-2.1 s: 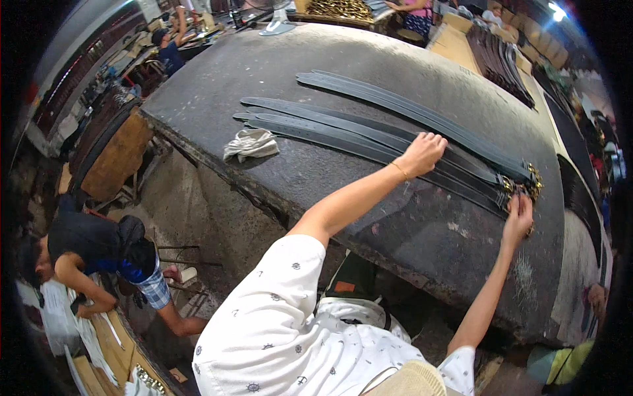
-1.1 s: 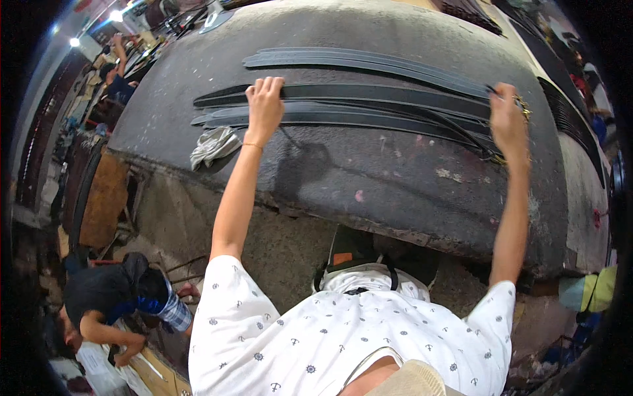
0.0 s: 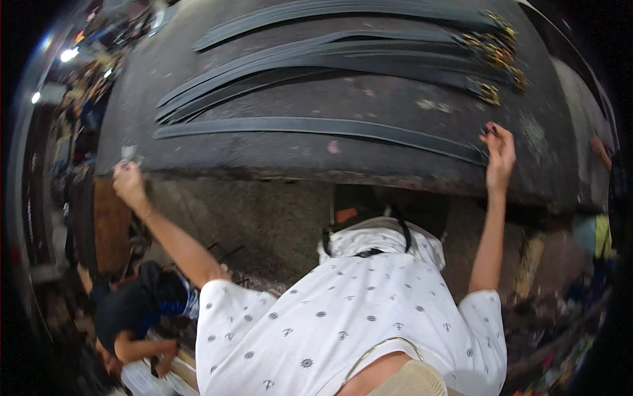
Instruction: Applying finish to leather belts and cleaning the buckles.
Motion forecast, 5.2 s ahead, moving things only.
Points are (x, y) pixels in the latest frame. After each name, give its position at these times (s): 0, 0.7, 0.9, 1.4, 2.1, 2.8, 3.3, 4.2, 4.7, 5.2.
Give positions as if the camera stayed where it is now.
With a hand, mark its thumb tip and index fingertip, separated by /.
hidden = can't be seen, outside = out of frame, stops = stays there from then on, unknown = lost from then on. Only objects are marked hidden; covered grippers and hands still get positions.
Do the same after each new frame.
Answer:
dark grey leather belt with gold buckle: (326, 126) (374, 132) (384, 133) (387, 136) (366, 133) (342, 130) (386, 135) (389, 136) (386, 136) (384, 135)
crumpled off-white rag: (130, 155) (237, 113) stops
small dark thread burner with glowing tip: (488, 130) (527, 169) (497, 155) (478, 162) (475, 161) (509, 167) (491, 159) (481, 163) stops
left hand: (132, 161)/(126, 164) (466, 148)/(471, 139) (466, 156)/(469, 149) (462, 163)/(464, 157) unknown
right hand: (492, 132)/(490, 124) (530, 173)/(531, 165) (500, 160)/(502, 153) (479, 163)/(483, 161) (477, 162)/(481, 160) (514, 170)/(516, 165) (494, 161)/(495, 162) (483, 163)/(486, 168) stops

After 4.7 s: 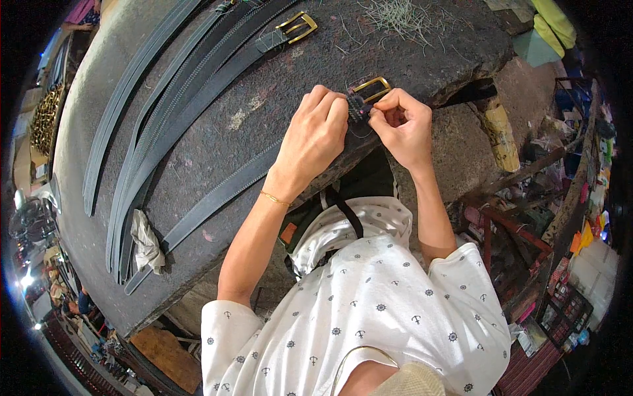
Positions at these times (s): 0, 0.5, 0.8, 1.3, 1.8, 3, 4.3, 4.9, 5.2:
dark grey leather belt with gold buckle: (245, 175) (242, 177) (241, 179) (236, 182) (232, 184) (266, 164) stops
small dark thread burner with glowing tip: (367, 111) (367, 111) (378, 107) (347, 102) (348, 106) (436, 87) (365, 95) (361, 93) (377, 85)
left hand: (341, 115)/(340, 114) (339, 119)/(340, 113) (332, 115)/(335, 101) (324, 120)/(325, 113) (330, 123)/(328, 115) (374, 8)/(375, 3) (343, 96)/(345, 89) (340, 97)/(344, 90) (341, 70)/(342, 64)
right hand: (371, 110)/(379, 112) (372, 109)/(379, 111) (382, 99)/(387, 102) (352, 103)/(357, 99) (352, 107)/(360, 105) (447, 88)/(448, 87) (371, 95)/(373, 91) (366, 94)/(372, 92) (384, 82)/(386, 80)

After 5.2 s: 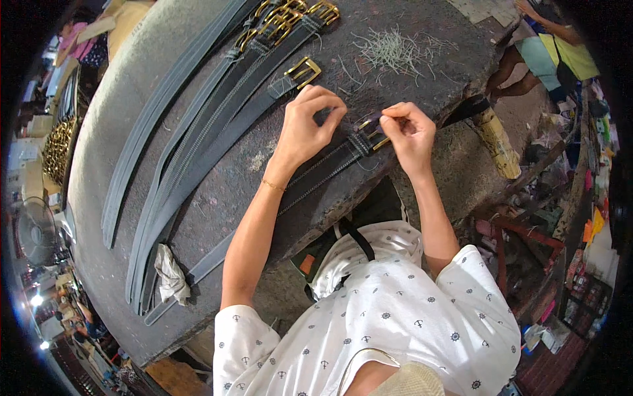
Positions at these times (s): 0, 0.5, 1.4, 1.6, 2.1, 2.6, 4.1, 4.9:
dark grey leather belt with gold buckle: (287, 200) (287, 200) (245, 221) (242, 216) (247, 212) (245, 214) (255, 207) (255, 204)
small dark thread burner with glowing tip: (376, 121) (428, 116) (411, 120) (389, 111) (342, 128) (340, 133) (366, 132) (370, 125)
left hand: (343, 111)/(343, 106) (347, 59)/(345, 44) (323, 142)/(320, 135) (335, 135)/(328, 125) (324, 148)/(323, 143) (323, 148)/(323, 143) (352, 152)/(352, 147) (350, 146)/(348, 142)
right hand: (381, 118)/(383, 116) (433, 120)/(432, 111) (421, 125)/(420, 122) (397, 113)/(398, 110) (348, 121)/(349, 118) (345, 128)/(347, 124) (371, 127)/(372, 125) (378, 125)/(381, 123)

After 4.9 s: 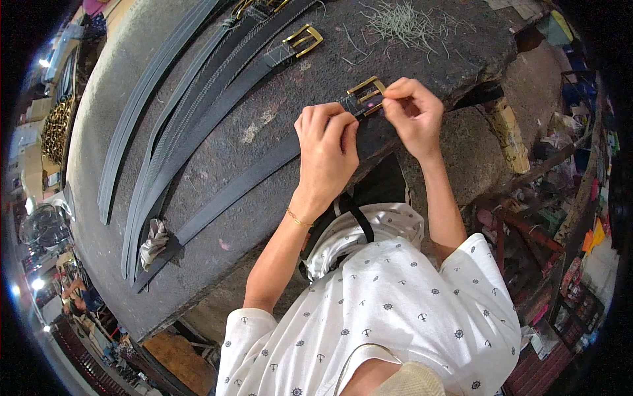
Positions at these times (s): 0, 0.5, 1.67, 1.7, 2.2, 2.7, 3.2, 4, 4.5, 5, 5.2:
dark grey leather belt with gold buckle: (247, 179) (219, 210) (246, 187) (246, 188) (245, 188) (243, 189) (234, 199) (238, 226) (141, 209) (119, 68) (139, 59)
small dark thread burner with glowing tip: (376, 100) (448, 105) (360, 102) (359, 103) (367, 100) (374, 76) (385, 55) (386, 33) hidden hidden hidden
left hand: (352, 121)/(350, 116) (349, 28)/(346, 20) (358, 129)/(354, 126) (358, 130)/(353, 127) (310, 123)/(307, 125) (342, 150)/(350, 129) (347, 120)/(345, 101) (312, 146)/(296, 147) (112, 268)/(125, 273) (77, 183)/(81, 195) (99, 166)/(101, 176)
right hand: (385, 101)/(388, 99) (454, 101)/(456, 100) (365, 95)/(366, 94) (365, 96)/(366, 95) (364, 89)/(367, 87) (372, 70)/(370, 69) (391, 53)/(389, 49) (396, 32)/(395, 25) unknown

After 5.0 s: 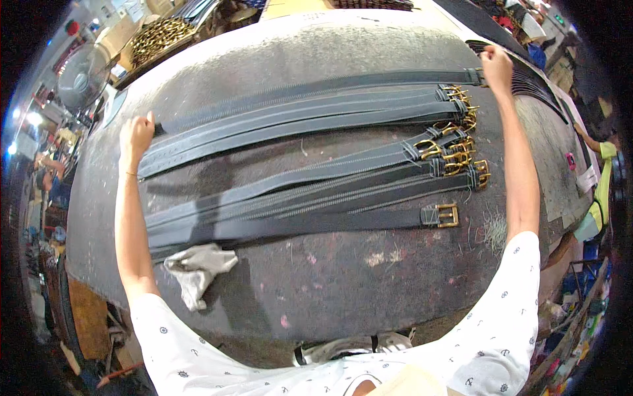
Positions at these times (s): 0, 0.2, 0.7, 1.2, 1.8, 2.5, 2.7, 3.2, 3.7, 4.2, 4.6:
dark grey leather belt with gold buckle: (312, 86) (316, 87) (314, 95) (321, 97) (347, 184) stops
dark grey leather belt with gold buckle: (292, 224) (292, 224) (292, 224) (292, 224) (292, 224) (332, 276) (340, 284) (344, 283) (337, 281) stops
small dark thread burner with glowing tip: hidden hidden hidden hidden (535, 151) (492, 270) (476, 281) (453, 279) (430, 292) stops
left hand: (150, 114)/(143, 128) (177, 121)/(170, 131) (209, 119)/(202, 123) (302, 111)/(293, 104) (347, 153)/(342, 137) (409, 286)/(414, 280) (419, 297)/(421, 283) (417, 295)/(419, 293) (414, 298)/(416, 296) stops
right hand: (485, 50)/(487, 48) (464, 52)/(467, 50) (450, 65)/(452, 64) (455, 66)/(455, 65) (536, 149)/(534, 141) (496, 273)/(496, 264) (482, 283)/(483, 274) (457, 282)/(459, 273) (434, 292)/(438, 292) stops

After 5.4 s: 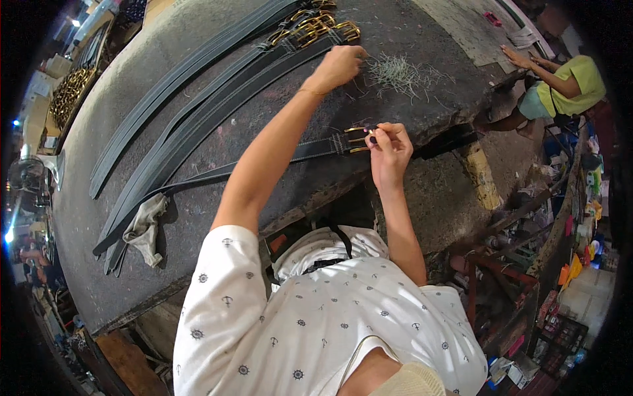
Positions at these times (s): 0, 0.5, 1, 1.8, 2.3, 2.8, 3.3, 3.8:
dark grey leather belt with gold buckle: (223, 174) (223, 174) (223, 174) (223, 174) (223, 174) (243, 159) stops
small dark thread burner with glowing tip: (372, 132) (357, 130) (356, 133) (364, 129) (377, 124) (361, 141) (360, 143) (367, 137)
left hand: (364, 62)/(360, 56) (337, 125)/(337, 122) (339, 130)/(337, 126) (343, 109)/(342, 105) (355, 64)/(350, 55) (334, 154)/(345, 140) (335, 155)/(343, 141) (339, 151)/(347, 135)
right hand: (378, 128)/(380, 126) (361, 128)/(364, 129) (361, 133)/(365, 130) (370, 126)/(372, 126) (379, 123)/(381, 121) (363, 142)/(368, 143) (362, 144)/(367, 144) (372, 135)/(375, 137)

